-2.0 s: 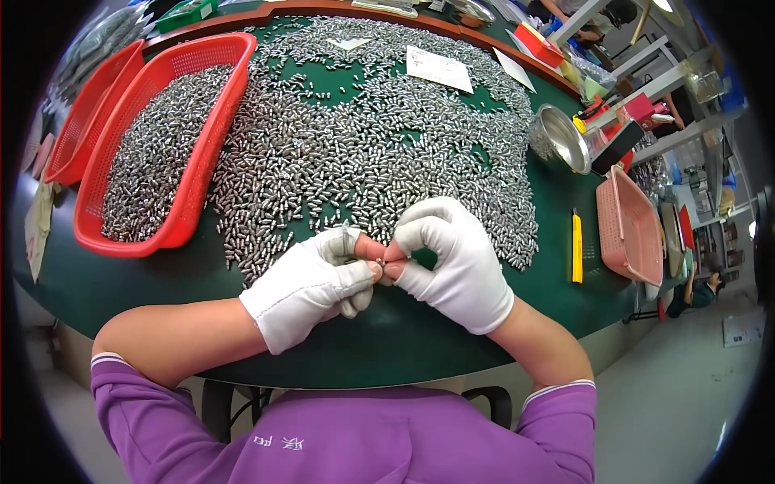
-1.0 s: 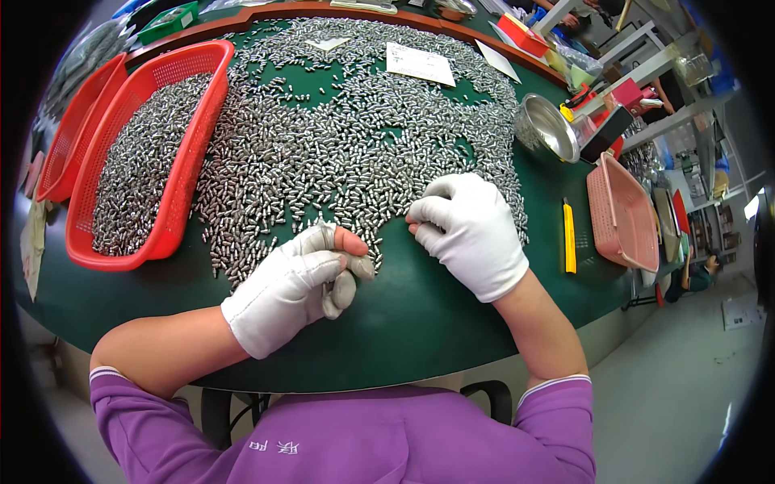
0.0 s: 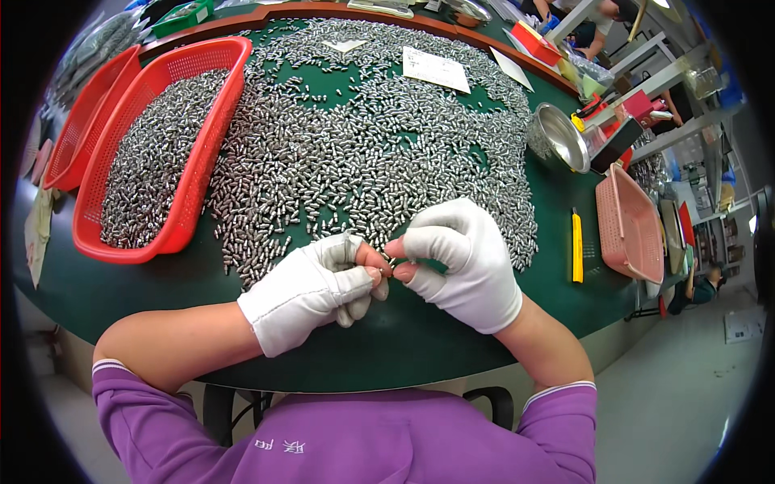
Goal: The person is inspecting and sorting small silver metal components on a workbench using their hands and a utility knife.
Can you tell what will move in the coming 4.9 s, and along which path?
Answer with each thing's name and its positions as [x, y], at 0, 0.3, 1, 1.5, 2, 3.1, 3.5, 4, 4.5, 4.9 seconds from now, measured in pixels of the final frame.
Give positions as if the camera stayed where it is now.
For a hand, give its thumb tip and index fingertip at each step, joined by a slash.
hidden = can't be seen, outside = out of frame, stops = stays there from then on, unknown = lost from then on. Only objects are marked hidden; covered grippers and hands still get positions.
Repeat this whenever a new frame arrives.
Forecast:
small silver metal component: hidden hidden hidden [380, 269] [371, 256] hidden hidden hidden hidden hidden
left hand: [379, 268]/[380, 275] [375, 260]/[379, 270] [368, 262]/[375, 252] [381, 269]/[379, 266] [372, 258]/[374, 259] [375, 261]/[379, 269] [374, 259]/[377, 266] [366, 258]/[377, 255] [383, 270]/[381, 267] [378, 261]/[373, 268]
right hand: [395, 275]/[402, 255] [397, 274]/[400, 263] [406, 250]/[405, 240] [386, 275]/[393, 260] [404, 258]/[404, 245] [398, 268]/[408, 253] [399, 266]/[402, 255] [411, 246]/[408, 236] [387, 278]/[395, 262] [397, 275]/[396, 264]

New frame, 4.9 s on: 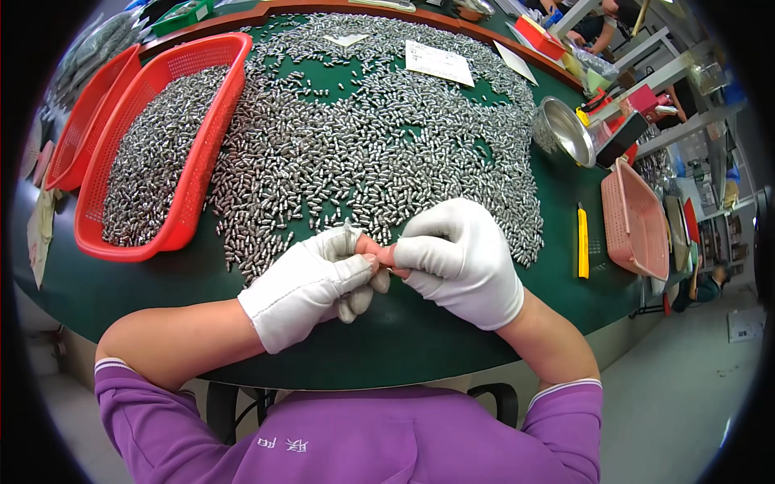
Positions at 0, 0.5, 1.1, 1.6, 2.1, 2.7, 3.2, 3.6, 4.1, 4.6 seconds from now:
small silver metal component: hidden hidden [387, 269] [379, 264] [382, 257] [375, 254] hidden hidden hidden hidden
left hand: [382, 256]/[377, 263] [368, 256]/[376, 247] [389, 270]/[388, 265] [379, 259]/[382, 268] [380, 258]/[378, 266] [376, 256]/[380, 261] [370, 256]/[374, 249] [390, 271]/[382, 273] [378, 258]/[380, 267] [390, 272]/[383, 269]
right hand: [401, 271]/[399, 259] [409, 258]/[406, 249] [393, 274]/[401, 260] [398, 272]/[393, 261] [402, 260]/[402, 251] [410, 252]/[411, 243] [397, 274]/[398, 263] [393, 274]/[401, 255] stops

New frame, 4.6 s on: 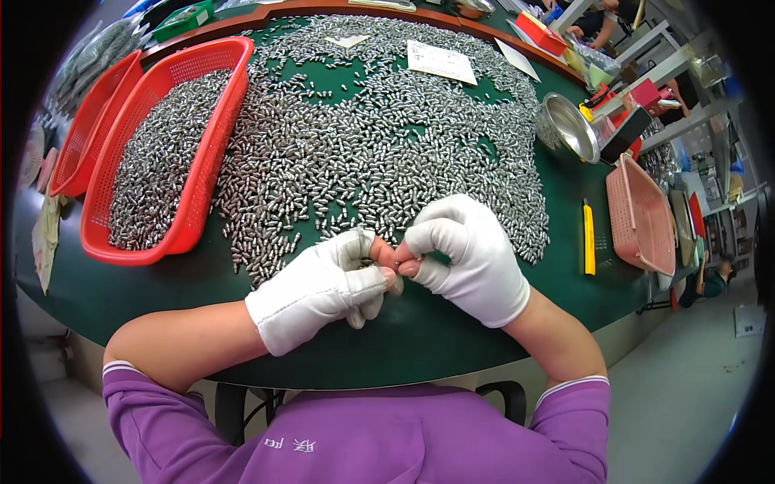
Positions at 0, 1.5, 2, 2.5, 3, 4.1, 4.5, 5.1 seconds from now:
left hand: [396, 271]/[390, 268] [374, 246]/[384, 256] [390, 257]/[385, 257] [383, 254]/[385, 262] [373, 249]/[380, 256] [374, 246]/[375, 255] [372, 245]/[375, 253] [150, 131]/[151, 134]
right hand: [401, 269]/[410, 252] [410, 251]/[409, 240] [404, 255]/[410, 241] [403, 263]/[406, 249] [412, 243]/[412, 233] [400, 252]/[395, 244] [401, 243]/[401, 231] [407, 207]/[411, 199]

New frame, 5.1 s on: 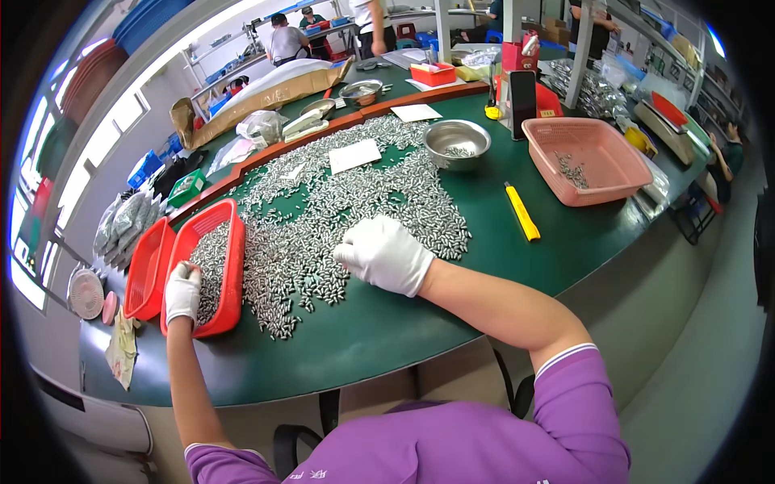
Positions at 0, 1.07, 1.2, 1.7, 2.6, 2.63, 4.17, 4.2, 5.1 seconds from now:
yellow utility knife: [522, 212] [478, 290] [434, 354] [397, 360] [472, 269] [495, 246] [512, 221] stops
left hand: [195, 268]/[196, 270] [356, 343]/[353, 339] [357, 344]/[355, 338] [354, 344]/[352, 341] [334, 328]/[331, 325] [325, 322]/[322, 320] [345, 299]/[347, 303] [345, 299]/[346, 303] [334, 293]/[340, 297]
right hand: [347, 262]/[347, 256] [500, 294]/[494, 273] [444, 370]/[441, 329] [419, 385]/[397, 347] [487, 308]/[468, 268] [509, 280]/[494, 239] [353, 294]/[347, 284] [353, 293]/[347, 283] [365, 278]/[359, 271]

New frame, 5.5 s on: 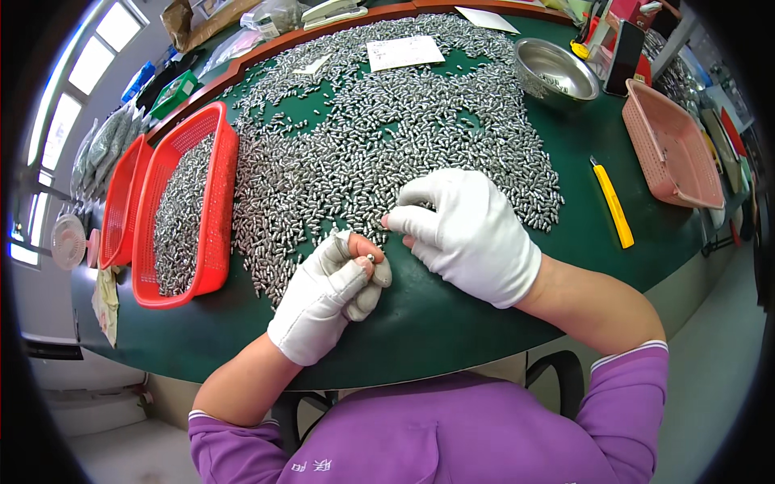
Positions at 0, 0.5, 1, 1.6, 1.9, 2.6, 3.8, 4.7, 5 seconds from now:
yellow utility knife: [613, 204] [613, 204] [613, 204] [613, 204] [613, 204] [630, 191] [448, 339] [486, 317] [610, 198]
left hand: [366, 256]/[373, 260] [363, 254]/[370, 258] [361, 251]/[367, 252] [213, 177]/[220, 181] [174, 210]/[169, 207] [408, 314]/[405, 315] [398, 318]/[396, 319] [400, 313]/[402, 311] [335, 257]/[338, 249]
right hand: [415, 237]/[401, 220] [393, 252]/[387, 237] [392, 251]/[380, 241] [428, 194]/[415, 177] [601, 175]/[614, 153] [625, 211]/[624, 197] [474, 377]/[453, 331] [510, 349]/[494, 300] [615, 230]/[609, 193]

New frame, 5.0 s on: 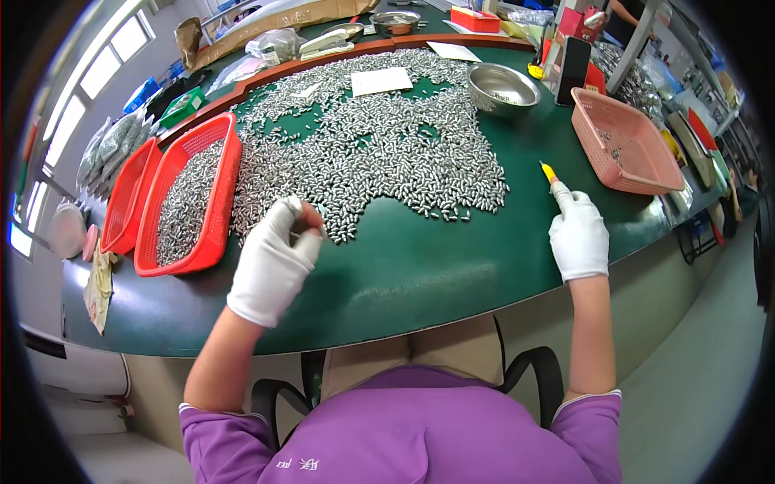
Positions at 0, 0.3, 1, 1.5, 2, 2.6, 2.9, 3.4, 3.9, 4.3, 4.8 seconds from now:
small silver metal component: hidden hidden hidden [348, 231] [339, 223] [325, 214] hidden hidden hidden hidden hidden
left hand: [315, 231]/[318, 224] [307, 199]/[315, 192] [329, 220]/[335, 208] [343, 228]/[351, 232] [337, 224]/[342, 227] [324, 218]/[331, 209] [324, 215]/[328, 211] [346, 223]/[346, 232] [336, 221]/[345, 226] [333, 216]/[342, 225] [340, 222]/[338, 242]
right hand: [566, 215]/[557, 185] [467, 197]/[463, 185] [376, 212]/[382, 206] [349, 235]/[353, 222] [354, 234]/[344, 217] [366, 236]/[366, 227] [367, 238]/[364, 226] [361, 228]/[357, 215] [352, 224]/[347, 211] [354, 220]/[351, 211] [352, 225]/[354, 214]

